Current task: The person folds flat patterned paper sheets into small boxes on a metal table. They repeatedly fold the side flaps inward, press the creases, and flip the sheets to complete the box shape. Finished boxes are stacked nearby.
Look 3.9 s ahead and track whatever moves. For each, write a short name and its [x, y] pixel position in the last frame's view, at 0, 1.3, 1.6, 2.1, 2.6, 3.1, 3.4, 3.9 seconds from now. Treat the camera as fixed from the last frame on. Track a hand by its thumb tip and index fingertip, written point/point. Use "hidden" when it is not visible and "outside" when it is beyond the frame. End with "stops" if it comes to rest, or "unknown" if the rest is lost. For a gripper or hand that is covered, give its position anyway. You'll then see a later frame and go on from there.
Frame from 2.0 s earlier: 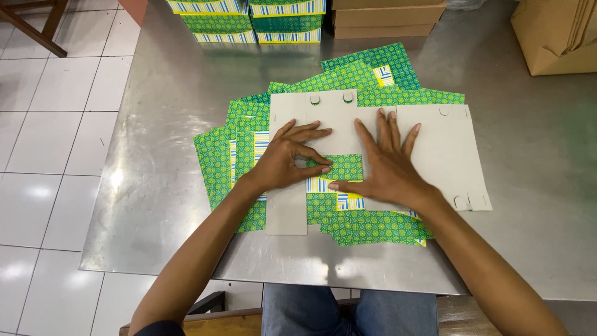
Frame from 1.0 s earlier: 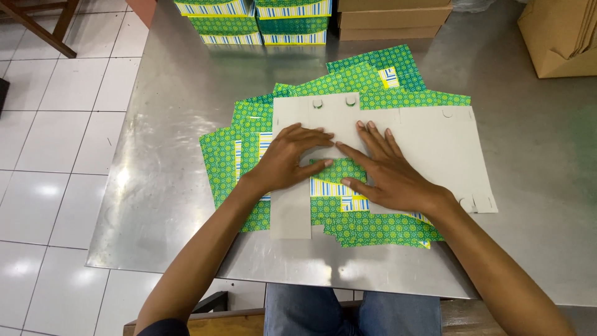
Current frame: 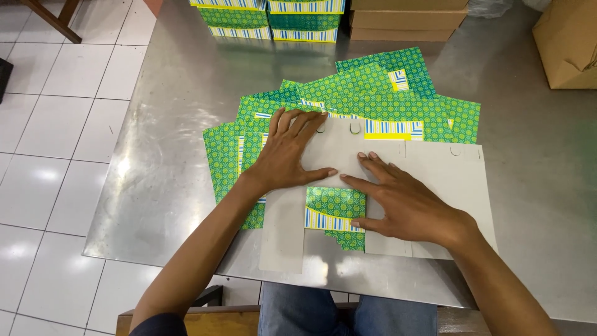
left hand: [334, 172]/[327, 116] [345, 209]/[329, 181] [347, 203]/[339, 174] [344, 196]/[342, 173] stops
right hand: [352, 223]/[344, 179] [335, 159]/[352, 126] [312, 158]/[331, 114] [337, 159]/[340, 110] [349, 164]/[352, 105] [315, 159]/[340, 101] [317, 159]/[339, 102] [357, 163]/[362, 93]

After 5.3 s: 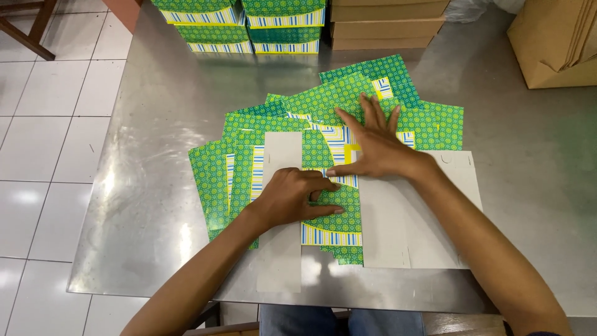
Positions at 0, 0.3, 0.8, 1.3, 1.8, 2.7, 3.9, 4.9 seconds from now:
green patterned box sheet with grey back: [370, 204] [370, 203] [369, 203] [368, 205] [372, 204] [391, 149] [363, 174] [373, 176]
left hand: [337, 208]/[333, 191] [337, 208]/[334, 190] [336, 208]/[334, 192] [321, 192]/[322, 160] [318, 198]/[326, 170] [329, 214]/[350, 207] [316, 203]/[330, 199] [335, 191]/[340, 166]
right hand: [325, 177]/[336, 109] [353, 175]/[355, 103] [332, 175]/[339, 108] [345, 164]/[347, 148] [334, 235]/[329, 226] [345, 182]/[350, 143] [341, 284]/[330, 255] [349, 215]/[351, 161]

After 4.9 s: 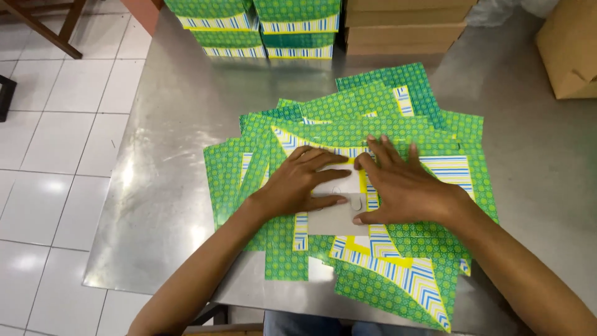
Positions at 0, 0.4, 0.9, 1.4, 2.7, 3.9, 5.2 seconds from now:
left hand: [343, 200]/[348, 175] [345, 198]/[350, 175] [343, 197]/[337, 187] [344, 196]/[346, 178] [346, 196]/[348, 177] [333, 168]/[332, 161] [332, 158]/[332, 133]
right hand: [356, 225]/[360, 169] [331, 225]/[345, 165] [302, 228]/[324, 155] [358, 238]/[358, 140] [353, 237]/[352, 140] [325, 240]/[329, 151] [353, 227]/[373, 134]

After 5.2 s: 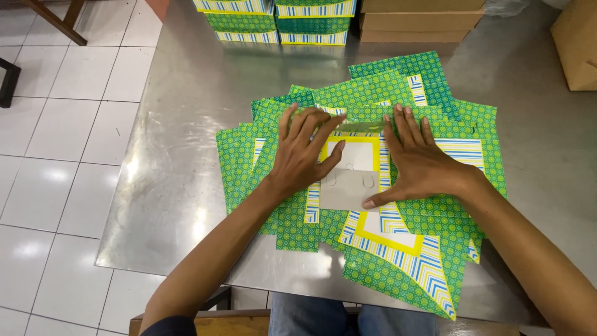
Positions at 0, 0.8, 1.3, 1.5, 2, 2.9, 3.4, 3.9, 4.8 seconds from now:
left hand: [343, 143]/[345, 118] [361, 179]/[356, 163] [358, 174]/[356, 168] stops
right hand: [362, 212]/[384, 121] [375, 172]/[390, 101] [357, 146]/[391, 93] [335, 144]/[389, 87] [361, 146]/[390, 91] [341, 145]/[388, 89] [353, 149]/[387, 92] [371, 145]/[389, 93] [349, 145]/[386, 91]

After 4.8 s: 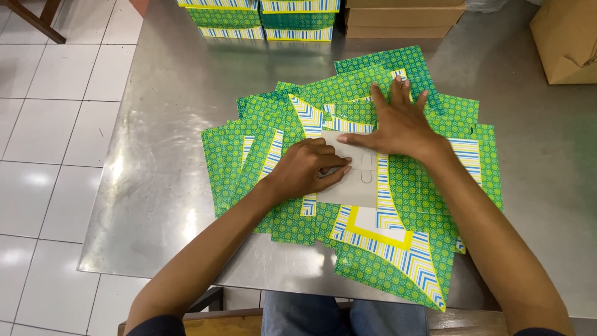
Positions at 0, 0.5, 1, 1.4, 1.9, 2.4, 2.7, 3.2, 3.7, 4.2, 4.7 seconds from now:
green patterned box sheet with grey back: [386, 168] [386, 168] [387, 167] [391, 173] [390, 175] [421, 151] [421, 165] [414, 182] [428, 185] [412, 192] [412, 191]
left hand: [346, 169]/[348, 166] [346, 168]/[349, 165] [347, 168]/[349, 157] [320, 164]/[345, 128] [325, 136]/[342, 128] [380, 119]/[372, 117] [396, 229]/[404, 233] [346, 247]/[371, 244] [363, 251]/[352, 251] [356, 225]/[352, 217] [361, 205]/[357, 196]
right hand: [339, 142]/[374, 87] [361, 134]/[375, 89] [332, 138]/[375, 86] [370, 180]/[370, 148] [367, 200]/[380, 164] [383, 232]/[373, 205] [388, 182]/[398, 140] [449, 145]/[452, 129] [530, 173]/[525, 159] [510, 198]/[505, 179] [375, 129]/[373, 116]

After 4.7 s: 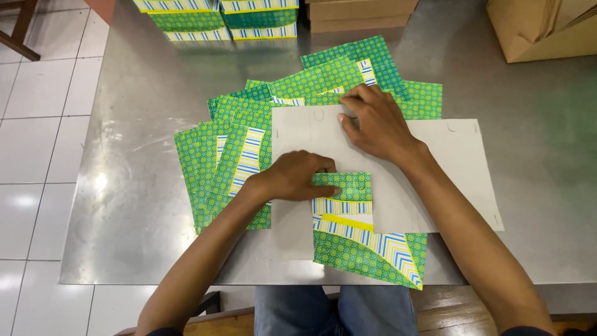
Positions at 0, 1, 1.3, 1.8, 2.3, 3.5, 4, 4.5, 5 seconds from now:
green patterned box sheet with grey back: [382, 175] [377, 178] [377, 177] [387, 176] [395, 175] stops
left hand: [333, 192]/[330, 184] [300, 141]/[296, 136] [289, 136]/[275, 130] [297, 117]/[313, 130] [319, 149]/[323, 131] [328, 173]/[325, 158] [321, 140]/[293, 103] [326, 180]/[317, 108] [324, 218]/[321, 122]
right hand: [344, 118]/[342, 106] [337, 147]/[332, 129] [326, 223]/[318, 130] [328, 221]/[326, 121] [331, 200]/[326, 114] [325, 199]/[328, 116] stops

